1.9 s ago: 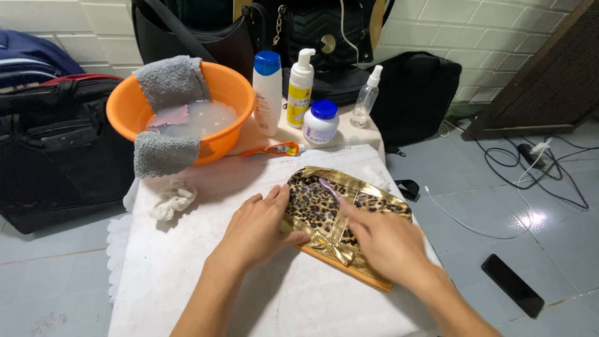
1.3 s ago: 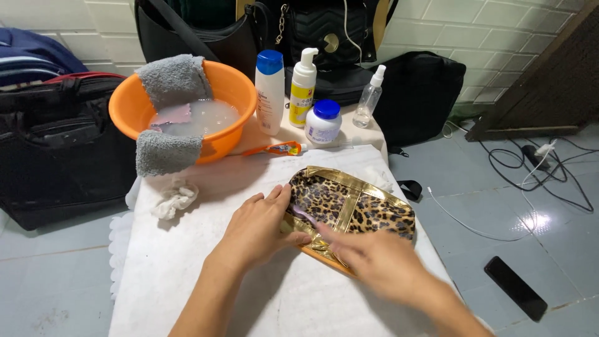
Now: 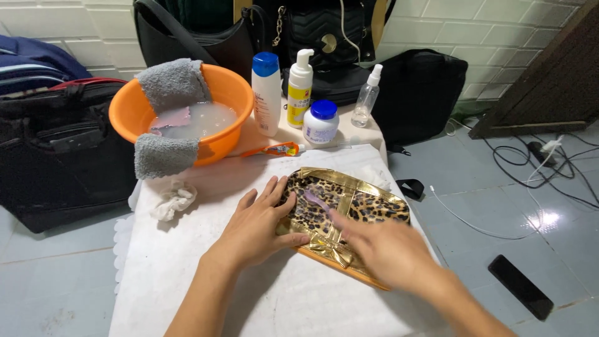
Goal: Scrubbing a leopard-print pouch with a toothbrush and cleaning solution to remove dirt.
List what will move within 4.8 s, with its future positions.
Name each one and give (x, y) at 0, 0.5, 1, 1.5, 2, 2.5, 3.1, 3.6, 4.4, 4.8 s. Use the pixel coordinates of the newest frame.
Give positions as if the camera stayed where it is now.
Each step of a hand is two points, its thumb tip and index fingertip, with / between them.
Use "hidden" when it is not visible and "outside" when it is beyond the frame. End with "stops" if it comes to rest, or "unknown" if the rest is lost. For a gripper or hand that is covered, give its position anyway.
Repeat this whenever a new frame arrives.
purple and white toothbrush: (331, 213) (353, 204) (343, 239) (343, 203) (316, 227) (333, 233) (394, 230) (388, 249) (384, 283) (374, 280)
left hand: (310, 244)/(294, 198) (309, 242)/(284, 184) (309, 241)/(284, 185) (309, 243)/(286, 187) (309, 241)/(284, 184) (311, 245)/(286, 186) (358, 253)/(348, 219) (357, 257)/(341, 214) (360, 271)/(341, 218) (359, 272)/(341, 219)
right hand: (345, 233)/(331, 217) (368, 223)/(353, 214) (359, 259)/(343, 249) (356, 222)/(346, 212) (338, 247)/(315, 234) (351, 250)/(329, 237) (416, 251)/(404, 235) (409, 274)/(396, 246) (409, 310)/(394, 278) (395, 303)/(382, 278)

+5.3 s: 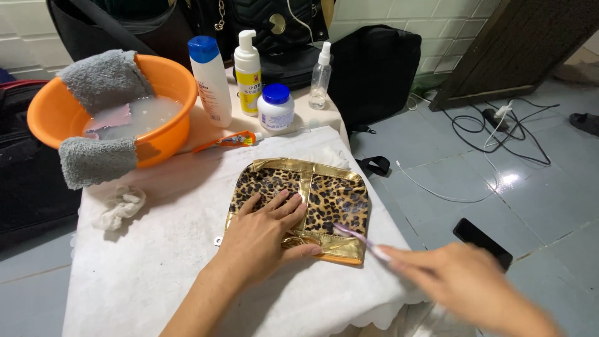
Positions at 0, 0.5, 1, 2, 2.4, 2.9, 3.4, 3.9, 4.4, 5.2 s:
purple and white toothbrush: (376, 250) (394, 235) (401, 240) (378, 242) (373, 238) (403, 238) (383, 236) (393, 169) (362, 163) (388, 235)
left hand: (322, 253)/(304, 205) (322, 253)/(303, 209) (321, 252)/(305, 211) (320, 253)/(304, 209) (322, 251)/(303, 212) (377, 273)/(367, 241) (362, 258)/(358, 240) (356, 255)/(355, 244) (353, 252)/(351, 250) (352, 254)/(352, 257)
right hand: (399, 269)/(383, 253) (424, 245)/(400, 238) (430, 252)/(410, 243) (405, 256)/(378, 244) (403, 259)/(379, 233) (424, 255)/(400, 232) (394, 241)/(407, 260) (385, 195)/(397, 204) (363, 182)/(364, 197) (408, 244)/(411, 255)

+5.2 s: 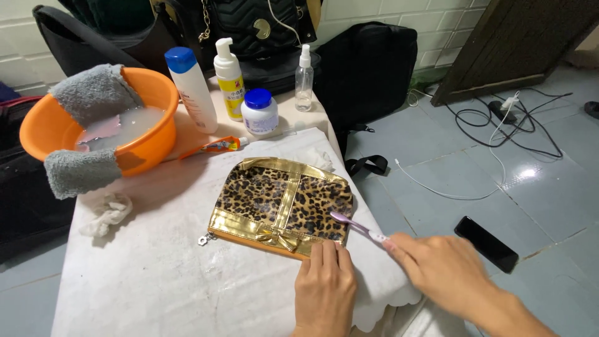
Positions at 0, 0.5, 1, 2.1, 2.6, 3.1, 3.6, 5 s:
purple and white toothbrush: (375, 236) (369, 228) (364, 229) (351, 209) (361, 244) (365, 234) (344, 212) (335, 223)
right hand: (394, 245)/(398, 256) (381, 238)/(396, 246) (372, 235)/(385, 242) (366, 219)/(371, 218) (382, 259)/(394, 259) (379, 248)/(396, 249) (364, 226)/(368, 224) (346, 235)/(363, 234)

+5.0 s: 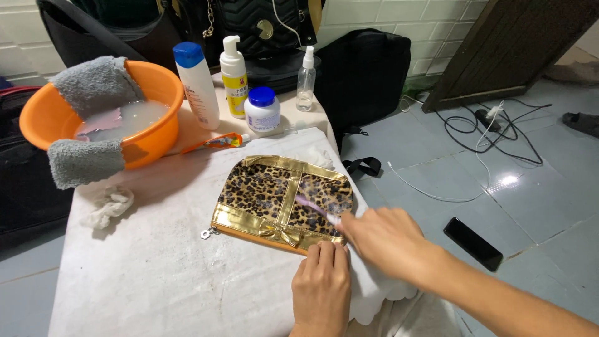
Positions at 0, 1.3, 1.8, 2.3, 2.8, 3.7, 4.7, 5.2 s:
leopard-print pouch with gold trim: (285, 204) (298, 196) (297, 198) (297, 198) (293, 198) (297, 200) stops
purple and white toothbrush: (332, 219) (384, 212) (370, 239) (373, 258) (385, 233) (370, 219) (334, 211) (323, 221)
left hand: (339, 255)/(337, 251) (339, 255)/(342, 256) (339, 253)/(336, 235) (338, 250)/(335, 238) (336, 256)/(333, 237) (340, 255)/(337, 254) stops
right hand: (343, 230)/(359, 230) (397, 224)/(415, 235) (380, 253)/(396, 259) (384, 274)/(400, 287) (396, 246)/(416, 264) (380, 224)/(397, 249) (339, 213)/(366, 238) (330, 227)/(358, 246)

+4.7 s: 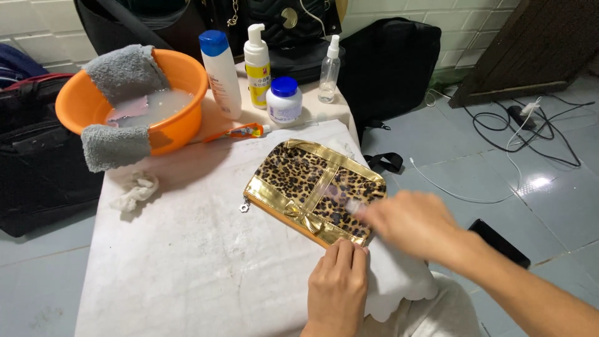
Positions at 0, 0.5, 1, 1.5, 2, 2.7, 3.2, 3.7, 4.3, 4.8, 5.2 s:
purple and white toothbrush: (354, 207) (341, 216) (330, 211) (323, 204) (313, 187) (317, 185) (316, 180) (298, 190) (313, 198) (360, 237) (371, 264)
left hand: (357, 252)/(358, 254) (358, 255)/(358, 253) (358, 258)/(359, 252) (359, 255)/(359, 255) (359, 258)/(360, 255) (357, 261)/(358, 261) (355, 263)/(355, 258) (358, 267)/(358, 263) (358, 265)/(359, 261) (360, 271)/(364, 253) (277, 202)/(277, 186)
right hand: (358, 209)/(385, 236) (348, 223)/(377, 244) (340, 217)/(365, 239) (325, 211)/(351, 232) (324, 200)/(332, 209) (323, 191)/(341, 204) (324, 183)/(345, 205) (300, 195)/(330, 212) (319, 201)/(347, 220) (371, 245)/(401, 270) (401, 289)/(369, 262)

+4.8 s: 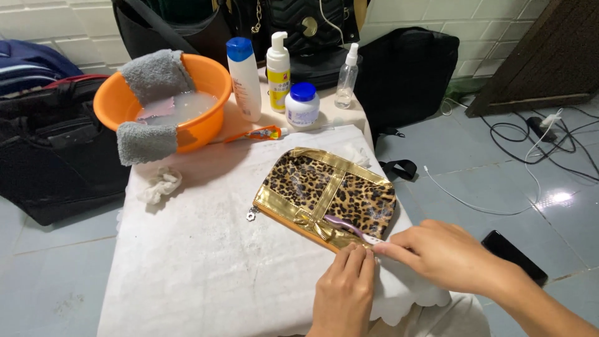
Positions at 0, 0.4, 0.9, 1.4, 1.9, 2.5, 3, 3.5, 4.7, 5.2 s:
purple and white toothbrush: (370, 239) (379, 266) (317, 238) (367, 268) (296, 227) (349, 242) (353, 256) (375, 255) (336, 235) (411, 224)
left hand: (368, 272)/(373, 254) (290, 202)/(291, 186) (276, 209)/(288, 190) (273, 207)/(286, 189) (257, 212)/(285, 185) (267, 207)/(283, 189) (267, 207)/(284, 191) (265, 207)/(284, 190) (277, 208)/(283, 196) (269, 201)/(267, 178)
right hand: (381, 247)/(409, 273) (409, 291)/(378, 264) (344, 259)/(316, 230) (401, 299)/(372, 264) (315, 245)/(299, 216) (374, 269)/(348, 243) (383, 280)/(353, 255) (402, 280)/(379, 260) (354, 263)/(341, 236) (427, 249)/(412, 220)

